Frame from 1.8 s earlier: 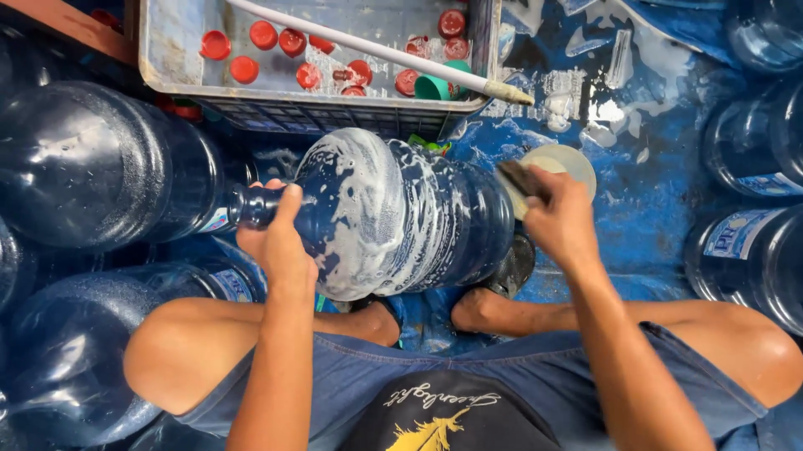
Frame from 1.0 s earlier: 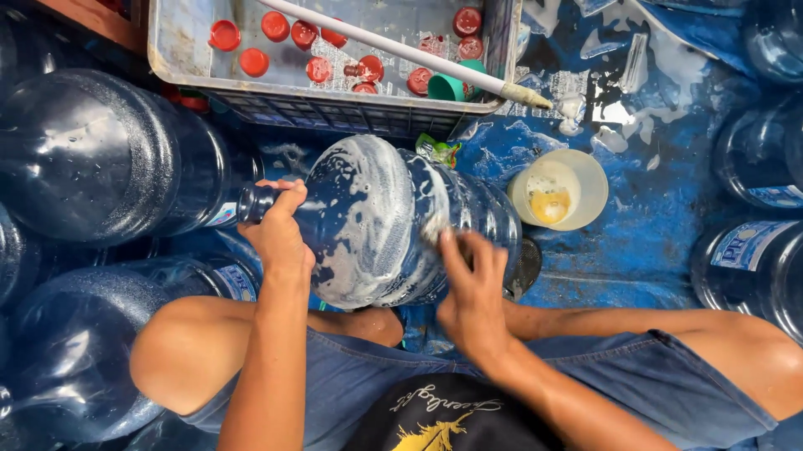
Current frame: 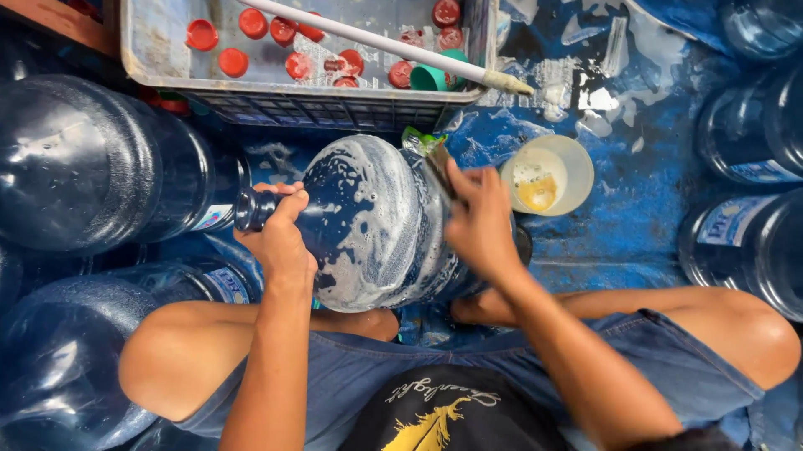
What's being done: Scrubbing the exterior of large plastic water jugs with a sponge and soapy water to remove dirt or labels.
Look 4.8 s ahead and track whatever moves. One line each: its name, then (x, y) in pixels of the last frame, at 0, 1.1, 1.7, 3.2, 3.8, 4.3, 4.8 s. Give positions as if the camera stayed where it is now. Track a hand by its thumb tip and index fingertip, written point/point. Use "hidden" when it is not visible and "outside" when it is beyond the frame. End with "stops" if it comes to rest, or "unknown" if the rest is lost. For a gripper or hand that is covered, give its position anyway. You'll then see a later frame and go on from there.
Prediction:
large blue plastic water jug: (386, 223) (380, 209) (387, 217) (381, 219) (385, 226) (384, 230) (393, 240)
dark scrubbing sponge: (440, 170) (451, 170) (443, 188) (421, 277) (426, 248) (434, 245) (461, 235)
left hand: (310, 192)/(281, 196) (315, 212)/(273, 200) (328, 222)/(291, 212) (282, 188)/(260, 192) (299, 196)/(270, 197) (308, 205)/(278, 202) (323, 210)/(291, 208)
right hand: (457, 209)/(448, 164) (461, 214)/(456, 168) (450, 230)/(454, 178) (450, 305)/(421, 277) (437, 284)/(427, 240) (428, 287)/(446, 235) (468, 279)/(464, 233)

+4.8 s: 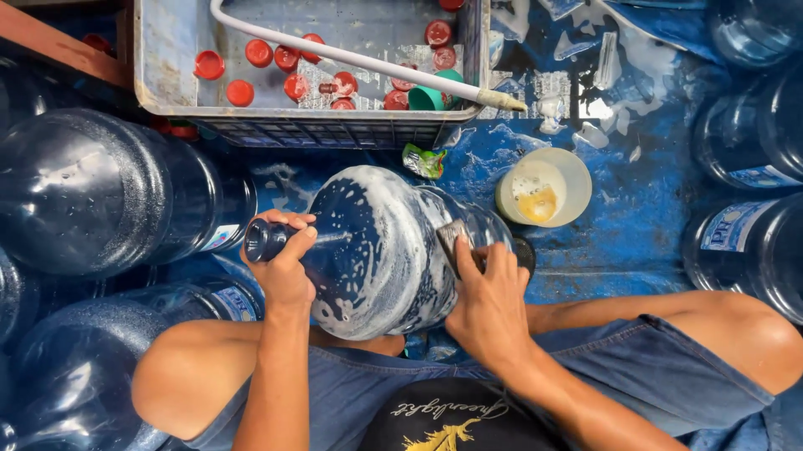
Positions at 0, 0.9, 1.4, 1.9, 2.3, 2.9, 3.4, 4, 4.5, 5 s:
large blue plastic water jug: (389, 251) (385, 240) (402, 242) (390, 234) (387, 228) (386, 237) (393, 247) (380, 235) (385, 231) (372, 233)
dark scrubbing sponge: (454, 243) (434, 298) (540, 173) (527, 171) (448, 266) (463, 221) (443, 193) (436, 209) (460, 179) (441, 193)
left hand: (319, 225)/(289, 224) (293, 220)/(270, 213) (308, 261)/(266, 240) (288, 214)/(263, 218) (276, 218)/(256, 230) (305, 223)/(273, 230) (321, 231)/(291, 238) (285, 220)/(261, 232) (331, 247)/(293, 246) (287, 238)/(257, 244)
right hand: (464, 286)/(457, 241) (459, 322)/(431, 293) (542, 194)/(546, 179) (531, 193)/(527, 170) (443, 298)/(460, 258) (463, 257)/(465, 216) (448, 227)/(448, 189) (452, 248)/(440, 203) (474, 208)/(469, 170) (445, 229)/(447, 189)

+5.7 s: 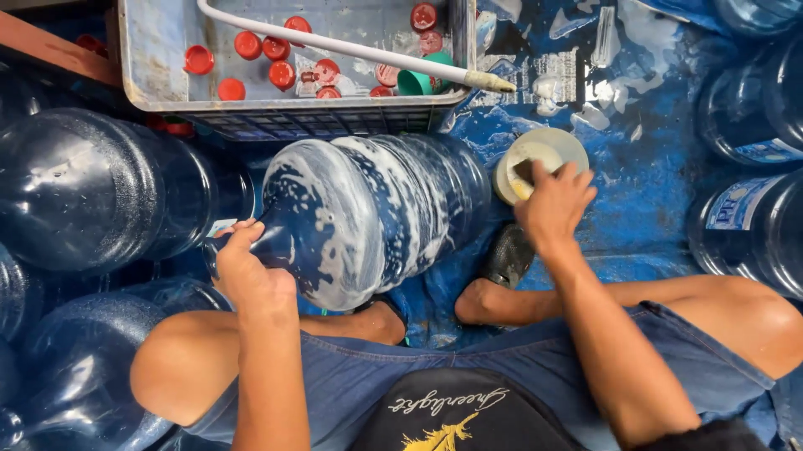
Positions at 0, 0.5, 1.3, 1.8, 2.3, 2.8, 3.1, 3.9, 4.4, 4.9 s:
large blue plastic water jug: (364, 220) (360, 227) (344, 209) (343, 214) (349, 220) (353, 226) (354, 233) (382, 217) (353, 215) (345, 221)
dark scrubbing sponge: (526, 172) (528, 156) (418, 233) (422, 224) (429, 219) (442, 204) (445, 218) (540, 158) (452, 194) (427, 168)
left hand: (269, 222)/(240, 233) (245, 210)/(216, 219) (240, 176)/(212, 182) (245, 179)/(217, 181) (260, 183)/(231, 180) (282, 191)/(252, 185) (286, 201)/(252, 195) (318, 236)/(266, 165) (257, 188)/(232, 200) (260, 204)/(231, 208)
right hand: (532, 201)/(530, 172) (537, 182)/(537, 157) (451, 268)/(416, 230) (453, 253)/(420, 221) (454, 249)/(431, 216) (456, 238)/(446, 199) (461, 249)/(452, 211) (550, 176)/(545, 162) (470, 223)/(470, 188) (441, 199)/(435, 162)

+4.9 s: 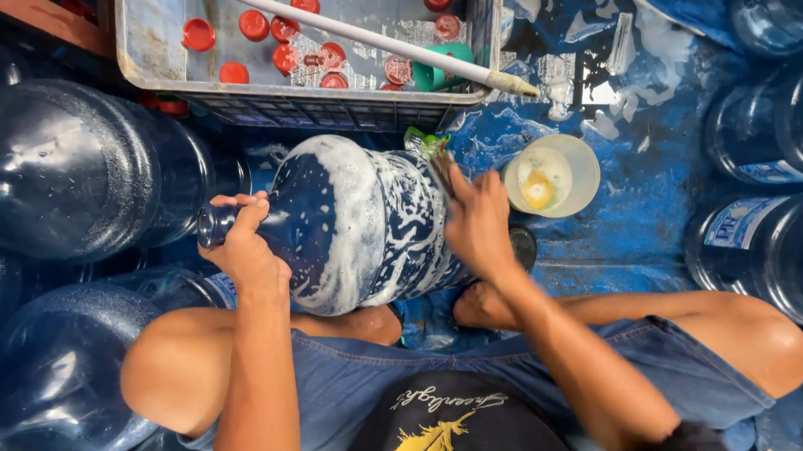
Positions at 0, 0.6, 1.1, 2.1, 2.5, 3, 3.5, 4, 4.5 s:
large blue plastic water jug: (355, 224) (366, 214) (367, 226) (356, 239) (361, 219) (370, 226) (356, 231) (376, 215) (359, 216)
dark scrubbing sponge: (443, 174) (462, 224) (464, 236) (439, 195) (459, 182) (440, 165) (452, 231) (459, 248) (447, 193)
left hand: (267, 203)/(236, 205) (294, 220)/(252, 211) (299, 239)/(259, 226) (264, 207)/(230, 204) (282, 217)/(240, 202) (292, 227)/(251, 209) (263, 203)/(228, 194) (291, 232)/(247, 212) (262, 195)/(223, 180)
right hand: (455, 208)/(452, 169) (466, 262)/(469, 219) (469, 271)/(470, 222) (448, 227)/(442, 185) (467, 214)/(466, 175) (454, 191)/(444, 158) (459, 266)/(461, 224) (472, 285)/(468, 240) (469, 224)/(451, 189)

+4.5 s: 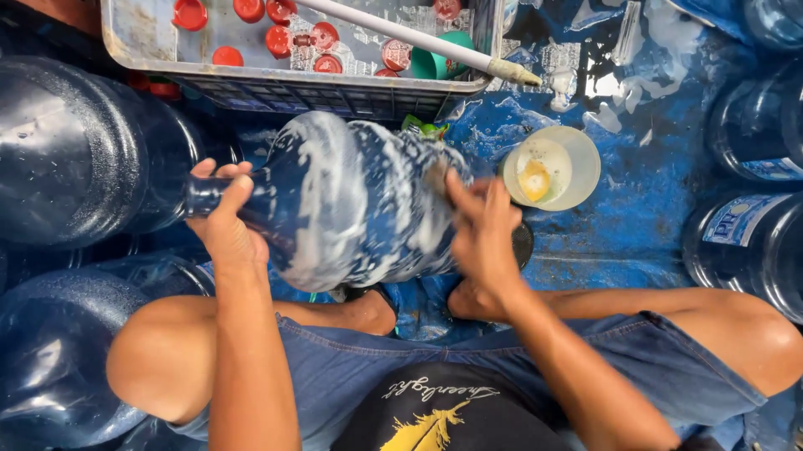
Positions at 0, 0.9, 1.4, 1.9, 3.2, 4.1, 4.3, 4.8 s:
large blue plastic water jug: (351, 204) (366, 222) (365, 222) (372, 205) (366, 229) (364, 213) (361, 217) (368, 223)
dark scrubbing sponge: (442, 182) (433, 161) (433, 165) (471, 191) (443, 182) (534, 160) (461, 214) (454, 156)
left hand: (251, 180)/(210, 165) (278, 181)/(245, 175) (278, 185)/(245, 179) (303, 229)/(262, 204) (301, 195)/(263, 186) (259, 184)/(224, 191) (258, 186)/(224, 195) (280, 193)/(246, 194)
right hand: (464, 214)/(445, 177) (451, 182)/(430, 151) (459, 203)/(439, 158) (485, 232)/(476, 188) (463, 204)/(439, 170) (544, 190)/(540, 160) (458, 241)/(470, 200) (467, 170)/(454, 150)

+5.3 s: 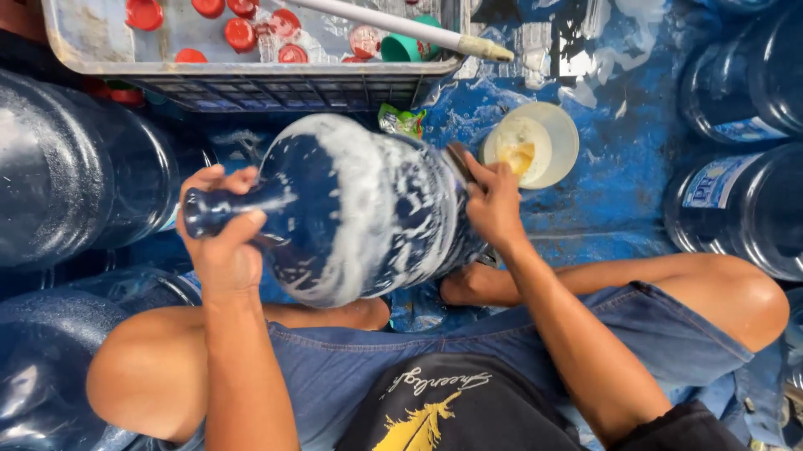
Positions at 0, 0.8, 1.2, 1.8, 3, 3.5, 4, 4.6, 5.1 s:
large blue plastic water jug: (351, 209) (342, 218) (339, 203) (334, 220) (346, 232) (340, 228) (318, 197) (319, 207) (320, 209)
dark scrubbing sponge: (462, 163) (448, 186) (454, 169) (435, 185) (412, 168) (445, 193) (429, 193) (422, 237) (423, 239)
left hand: (269, 213)/(220, 178) (229, 191)/(191, 198) (252, 212)/(201, 194) (213, 190)/(175, 197) (244, 180)/(211, 179) (232, 175)/(194, 165) (200, 149)/(155, 150) (186, 163)/(143, 173) (193, 168)/(151, 169)
right hand: (471, 187)/(467, 157) (450, 217)/(454, 181) (458, 198)/(463, 161) (436, 217)/(440, 177) (421, 169)/(408, 170) (459, 219)/(447, 186) (439, 236)/(432, 198) (447, 274)/(424, 233) (439, 280)/(422, 237)

